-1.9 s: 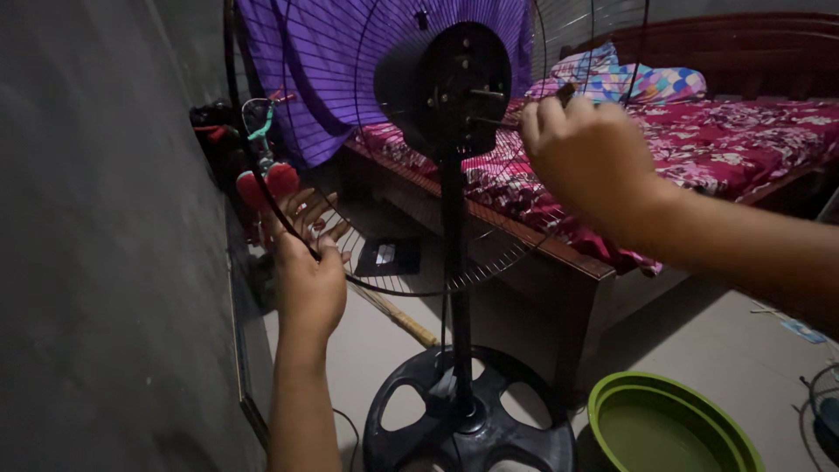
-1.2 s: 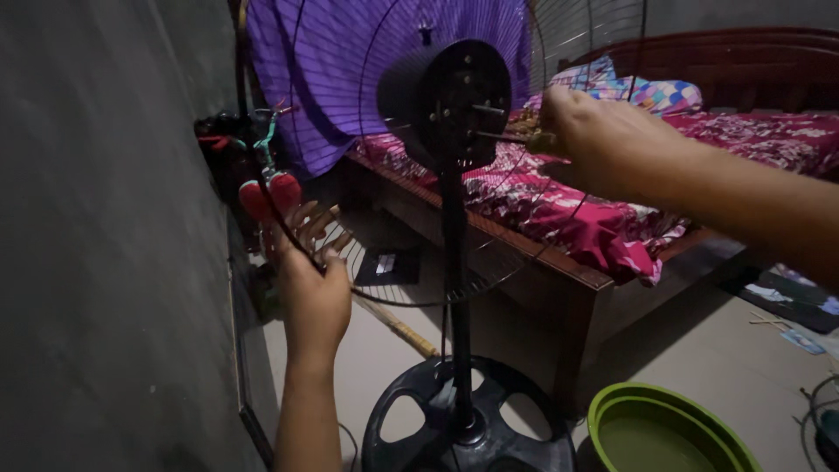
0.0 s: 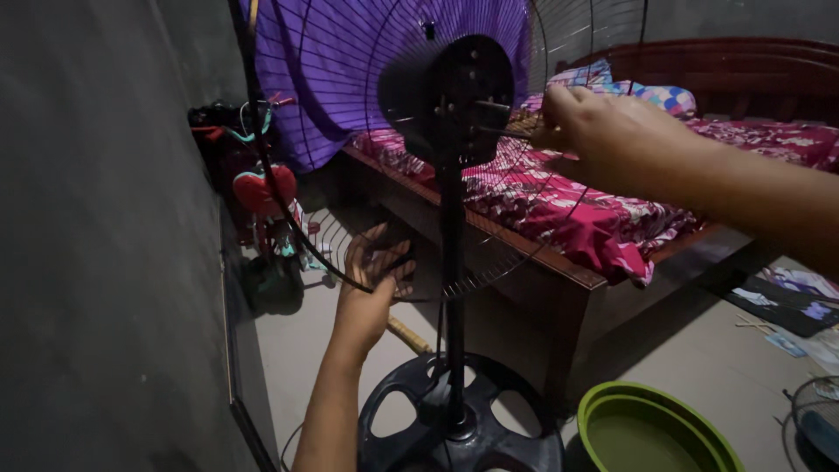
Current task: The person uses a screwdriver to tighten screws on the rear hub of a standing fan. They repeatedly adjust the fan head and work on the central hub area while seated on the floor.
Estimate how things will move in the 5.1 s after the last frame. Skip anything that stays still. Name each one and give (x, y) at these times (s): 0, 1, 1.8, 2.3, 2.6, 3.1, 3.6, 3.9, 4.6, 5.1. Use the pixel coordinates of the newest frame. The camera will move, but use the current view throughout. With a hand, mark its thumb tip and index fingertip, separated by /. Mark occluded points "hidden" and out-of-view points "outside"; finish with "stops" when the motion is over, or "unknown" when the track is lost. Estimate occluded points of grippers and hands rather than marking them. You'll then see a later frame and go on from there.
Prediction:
screwdriver with amber handle: (530, 135) (525, 131) (520, 130) (523, 130) (528, 123) (519, 113) (502, 121) stops
left hand: (394, 276)/(379, 230) (397, 278)/(381, 228) (428, 281)/(407, 241) (429, 285)/(411, 242) (436, 281)/(414, 238) (389, 260)/(387, 237) stops
right hand: (541, 156)/(560, 123) (542, 145)/(563, 126) (574, 136)/(523, 118) (549, 153)/(537, 124) (538, 139)/(545, 122) (553, 152)/(524, 113) (535, 160)/(505, 118) (536, 155)/(509, 112) (537, 157)/(498, 109) (541, 156)/(505, 106)

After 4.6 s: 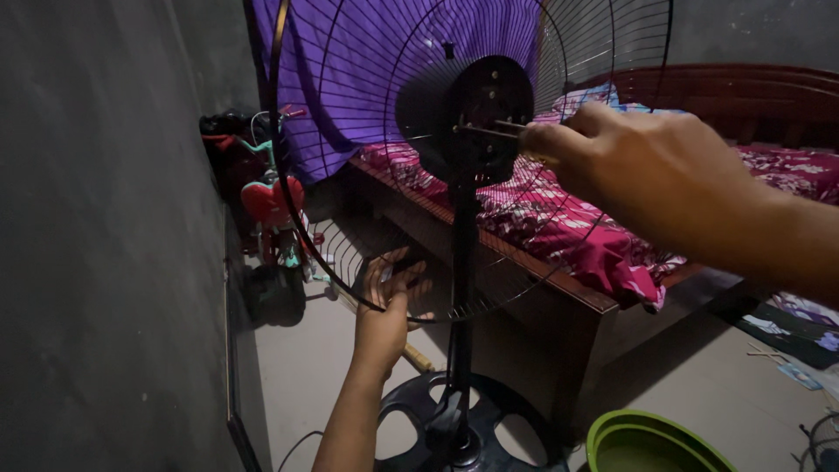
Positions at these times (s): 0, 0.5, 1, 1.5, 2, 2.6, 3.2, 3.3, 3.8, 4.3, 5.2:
screwdriver with amber handle: (524, 138) (524, 138) (519, 142) (516, 136) (523, 130) (520, 134) (519, 142) (521, 134) (524, 137) (566, 130) (565, 95)
right hand: (558, 180)/(521, 131) (563, 180)/(528, 129) (568, 176)/(524, 133) (568, 170)/(529, 123) (530, 155)/(558, 123) (527, 139)/(546, 143) (532, 158)/(546, 133) (537, 158)/(558, 133) (523, 155)/(546, 142) (611, 155)/(587, 111) (587, 121)/(594, 88)

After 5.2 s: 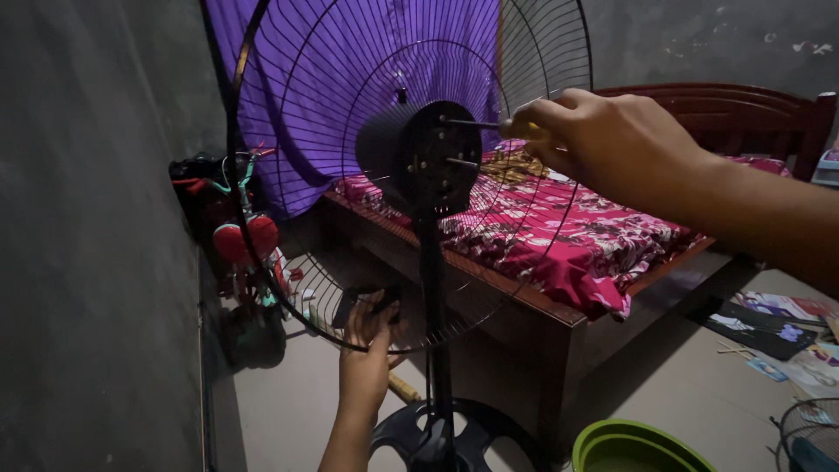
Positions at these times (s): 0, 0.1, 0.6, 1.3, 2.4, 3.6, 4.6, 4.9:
screwdriver with amber handle: (509, 127) (507, 127) (508, 127) (502, 120) (508, 122) (536, 177) (543, 164) (542, 163)
right hand: (531, 150)/(535, 120) (531, 151)/(531, 119) (532, 151)/(537, 117) (541, 135)/(504, 106) (522, 139)/(530, 101) (558, 199)/(548, 159) (564, 189)/(561, 154) (562, 188)/(560, 153)

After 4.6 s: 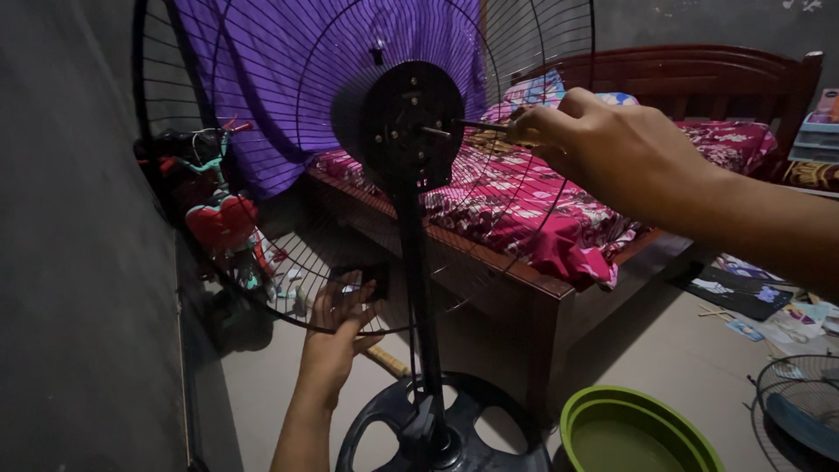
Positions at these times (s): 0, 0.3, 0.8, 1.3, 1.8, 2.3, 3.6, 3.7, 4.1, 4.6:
screwdriver with amber handle: (515, 130) (515, 129) (518, 127) (513, 130) (513, 125) (516, 126) (496, 162) (484, 164) stops
right hand: (538, 157)/(535, 118) (536, 156)/(533, 117) (541, 152)/(533, 114) (550, 145)/(516, 124) (551, 145)/(519, 122) (532, 147)/(545, 128) (521, 189)/(512, 150) (509, 189)/(496, 152) (496, 191)/(482, 156) (498, 175)/(492, 156)

